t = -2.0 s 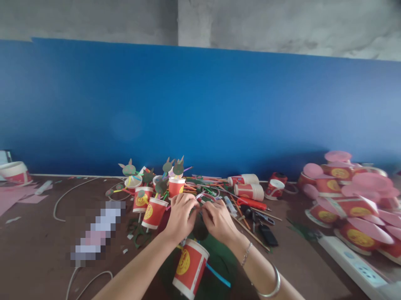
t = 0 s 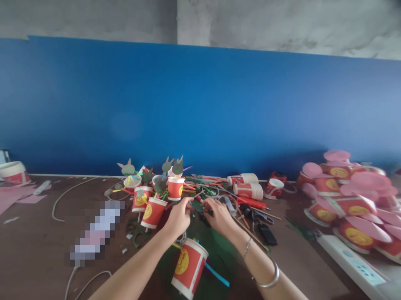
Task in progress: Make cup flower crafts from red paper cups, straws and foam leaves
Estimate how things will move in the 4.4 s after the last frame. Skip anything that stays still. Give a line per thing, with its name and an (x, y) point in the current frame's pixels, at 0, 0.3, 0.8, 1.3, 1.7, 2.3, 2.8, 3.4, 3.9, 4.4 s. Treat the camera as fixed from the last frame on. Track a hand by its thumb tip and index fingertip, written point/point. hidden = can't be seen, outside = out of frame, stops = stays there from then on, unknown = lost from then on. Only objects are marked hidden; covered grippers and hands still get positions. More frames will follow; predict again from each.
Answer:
left hand: (188, 211)/(194, 199) (198, 210)/(198, 204) (192, 231)/(192, 203) (192, 230)/(192, 205) (195, 224)/(194, 205) (187, 214)/(192, 207) (187, 215)/(193, 207) (188, 214)/(193, 207) (197, 205)/(194, 214) (192, 204)/(193, 206)
right hand: (208, 214)/(203, 207) (210, 226)/(199, 207) (211, 227)/(199, 201) (215, 225)/(204, 198) (220, 215)/(208, 192) (207, 222)/(196, 198) (204, 222)/(191, 203) (205, 223)/(195, 202) (207, 210)/(205, 192) (203, 208)/(201, 209)

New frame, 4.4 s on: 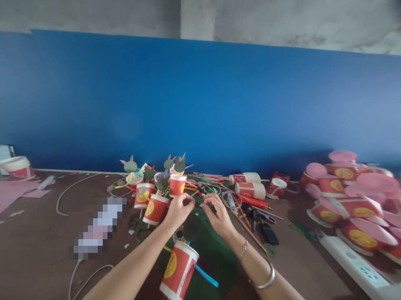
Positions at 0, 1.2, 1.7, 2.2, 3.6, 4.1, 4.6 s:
left hand: (194, 201)/(195, 204) (196, 204)/(197, 205) (196, 203)/(195, 204) (199, 208)/(199, 211) stops
right hand: (205, 206)/(203, 207) (203, 203)/(201, 207) (204, 201)/(201, 201) (203, 204)/(204, 210) (207, 205)/(203, 209) (210, 207)/(204, 202) (218, 201)/(212, 199)

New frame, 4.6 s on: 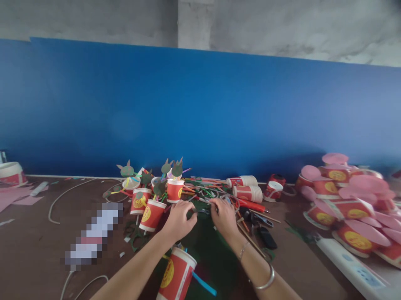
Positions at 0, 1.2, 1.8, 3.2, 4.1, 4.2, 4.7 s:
small white and blue glue bottle: hidden (207, 203) (207, 201) (229, 206) stops
left hand: (194, 214)/(196, 214) (191, 205)/(191, 208) (192, 207)/(192, 209) (192, 225)/(198, 208) (196, 215)/(195, 199) stops
right hand: (215, 206)/(210, 203) (216, 201)/(213, 207) (214, 201)/(213, 204) (202, 214)/(205, 217) (203, 213)/(206, 214) stops

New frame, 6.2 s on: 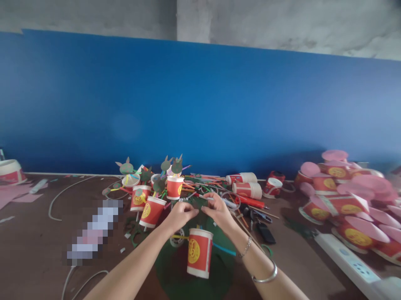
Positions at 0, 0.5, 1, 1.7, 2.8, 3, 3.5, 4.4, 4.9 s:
red paper cup with blue and yellow straws: (199, 253) (200, 243) (199, 229) (198, 231) (199, 236) (197, 232) (195, 240) (192, 238) (193, 235)
white marker with red end: hidden hidden hidden hidden hidden hidden hidden (206, 197) (221, 198)
left hand: (200, 210)/(195, 218) (196, 203)/(192, 212) (195, 199)/(194, 198) (197, 203)/(192, 191) (200, 204)/(204, 200) (196, 201)/(200, 200) (195, 205)/(199, 206) (194, 204)/(197, 204) (187, 201)/(194, 203)
right hand: (201, 207)/(204, 198) (206, 198)/(203, 208) (212, 220)/(213, 223) (203, 205)/(206, 215) (201, 209)/(201, 211) (213, 193)/(208, 199) (200, 197)/(199, 200) (206, 199)/(203, 201) (224, 188)/(222, 183)

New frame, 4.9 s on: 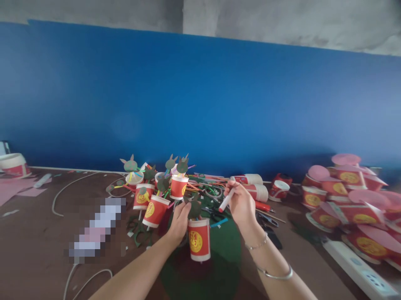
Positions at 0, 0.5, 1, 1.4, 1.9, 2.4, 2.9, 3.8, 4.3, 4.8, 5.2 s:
white marker with red end: (227, 200) (219, 213) (225, 220) (221, 219) (223, 220) (221, 219) (222, 219) (216, 218) stops
right hand: (230, 190)/(227, 185) (205, 201)/(211, 203) (209, 206)/(212, 217) (206, 207)/(208, 218) (207, 207)/(209, 218) (206, 208)/(209, 219) (206, 207)/(210, 218) (202, 210)/(205, 218) stops

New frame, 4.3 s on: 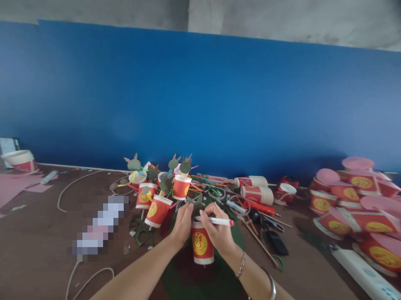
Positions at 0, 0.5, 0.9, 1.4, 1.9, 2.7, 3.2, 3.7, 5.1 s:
red paper cup with blue and yellow straws: (202, 243) (202, 243) (202, 243) (201, 242) (202, 242) (201, 243) (199, 244) (216, 267) (218, 275)
green foam rabbit-head cutout: (197, 208) (197, 209) (197, 209) (197, 209) (197, 209) (198, 209) (199, 209) (222, 229) (215, 232)
white marker with red end: (217, 221) (217, 220) (218, 220) (225, 215) (223, 216) (248, 196) (240, 207) (237, 205) hidden
left hand: (194, 203)/(202, 206) (192, 203)/(200, 205) (191, 204)/(200, 205) (191, 203)/(199, 205) (191, 203)/(199, 205) (191, 203)/(196, 203) (199, 209)/(200, 207) (213, 223)/(213, 216) (201, 217)/(202, 217)
right hand: (203, 212)/(207, 221) (204, 211)/(208, 220) (205, 211)/(209, 220) (214, 204)/(217, 215) (211, 207)/(215, 218) (238, 186)/(238, 184) (232, 199)/(232, 204) (229, 202)/(227, 197) unknown

